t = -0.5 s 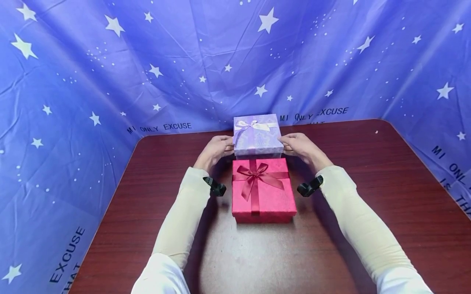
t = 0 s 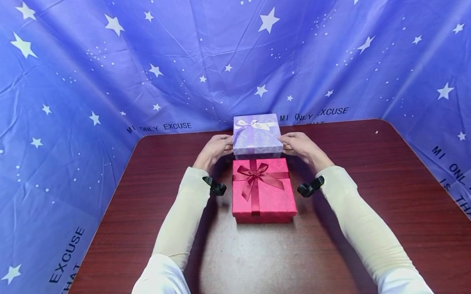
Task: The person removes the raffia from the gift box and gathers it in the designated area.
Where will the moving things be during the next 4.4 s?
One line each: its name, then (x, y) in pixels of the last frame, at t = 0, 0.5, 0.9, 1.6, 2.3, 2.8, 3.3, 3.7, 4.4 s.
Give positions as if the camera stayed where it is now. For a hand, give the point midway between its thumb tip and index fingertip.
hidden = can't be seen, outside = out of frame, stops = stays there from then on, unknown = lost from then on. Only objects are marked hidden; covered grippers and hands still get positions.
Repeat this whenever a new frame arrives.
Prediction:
purple gift box lid with ribbon: (257, 133) (257, 128) (256, 117) (255, 110) (252, 120) (244, 118) (226, 121) (210, 129) (193, 139)
left hand: (239, 138) (238, 132) (236, 125) (231, 113) (228, 113) (221, 114) (205, 119) (189, 127) (175, 140)
right hand: (281, 138) (283, 133) (284, 122) (284, 115) (283, 112) (275, 109) (256, 112) (238, 119) (217, 133)

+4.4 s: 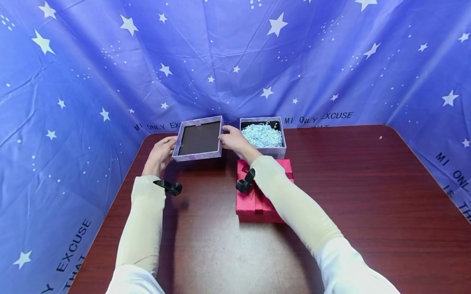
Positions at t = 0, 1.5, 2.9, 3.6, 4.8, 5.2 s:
purple gift box lid with ribbon: (199, 138) (197, 150) stops
left hand: (182, 138) (176, 146) (238, 133) (244, 138) stops

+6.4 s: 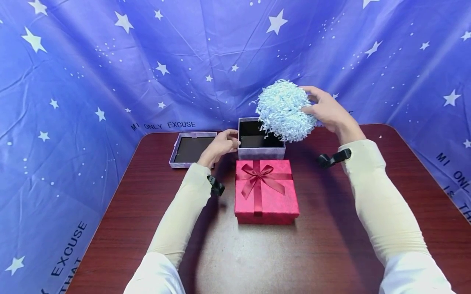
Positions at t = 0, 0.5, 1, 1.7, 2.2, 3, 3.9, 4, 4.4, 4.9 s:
light blue raffia bunch: (286, 111) (315, 115) (335, 131) (344, 147) (347, 149) stops
left hand: (242, 138) (242, 138) (242, 138) (241, 138) (241, 139) (242, 162) (243, 174) (243, 173) (244, 171) (243, 163)
right hand: (303, 98) (335, 106) (354, 121) (361, 136) (366, 127) (307, 144) (291, 174) (291, 173) (293, 172) (296, 164)

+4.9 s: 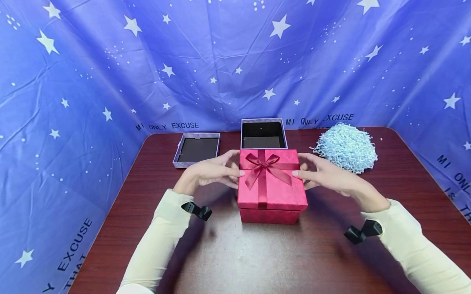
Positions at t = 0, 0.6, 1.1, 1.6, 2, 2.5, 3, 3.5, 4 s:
red gift box lid with ribbon: (271, 179) (271, 148) (265, 128) (254, 129) (237, 141) (211, 153) (196, 164) (186, 178) (185, 191)
left hand: (246, 163) (243, 141) (234, 128) (222, 126) (211, 141) (186, 154) (173, 166) (163, 181) (165, 190)
right hand: (298, 164) (304, 135) (299, 128) (291, 130) (272, 141) (242, 154) (225, 166) (210, 183) (208, 197)

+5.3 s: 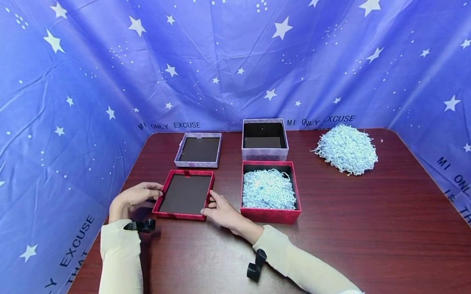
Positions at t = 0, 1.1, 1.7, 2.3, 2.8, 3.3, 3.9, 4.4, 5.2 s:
left hand: (165, 193) (197, 158) (240, 163) (248, 171) stops
right hand: (208, 201) (232, 164) (263, 160) (266, 179) (263, 182) (259, 186) (259, 187) (262, 182) (270, 165)

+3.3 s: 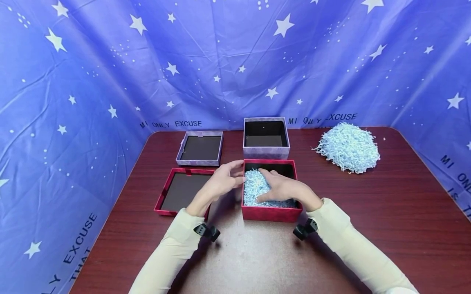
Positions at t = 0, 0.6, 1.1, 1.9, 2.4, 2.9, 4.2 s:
light blue raffia bunch: (263, 189) (264, 189) (265, 188) (270, 180) (272, 169) (289, 156) (355, 179)
right hand: (261, 184) (260, 186) (263, 181) (271, 164) (279, 150) (297, 135) (363, 158)

